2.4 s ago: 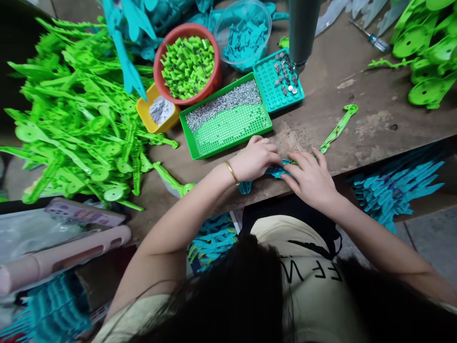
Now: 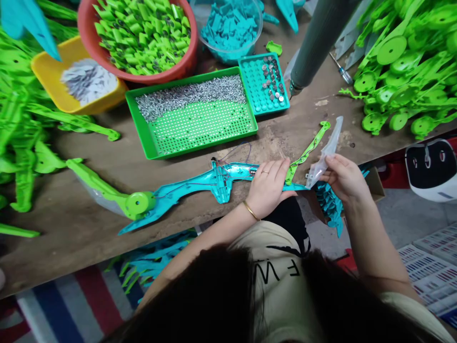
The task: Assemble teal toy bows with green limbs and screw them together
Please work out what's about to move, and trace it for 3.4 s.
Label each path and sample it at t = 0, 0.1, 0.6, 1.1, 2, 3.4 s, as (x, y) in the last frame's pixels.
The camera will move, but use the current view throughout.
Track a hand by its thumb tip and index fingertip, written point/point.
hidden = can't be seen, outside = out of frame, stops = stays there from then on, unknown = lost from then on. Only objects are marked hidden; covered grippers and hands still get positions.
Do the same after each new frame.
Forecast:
translucent white plastic blade: (326, 152) (321, 152) (313, 153) (311, 155) (315, 156) (315, 156)
left hand: (298, 195)/(291, 161) (298, 194)/(291, 161) (297, 194)/(294, 165) (293, 191)/(298, 174) stops
right hand: (323, 158)/(319, 159) (318, 159)/(316, 159) (304, 162)/(311, 169) (320, 125)/(330, 123) (395, 41)/(391, 39) outside/(438, 75)

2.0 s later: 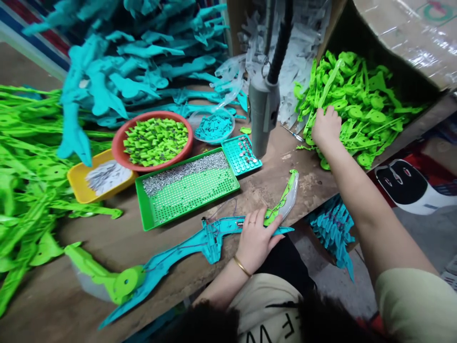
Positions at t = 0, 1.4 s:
right hand: (319, 118)/(317, 117) (364, 133)/(346, 138)

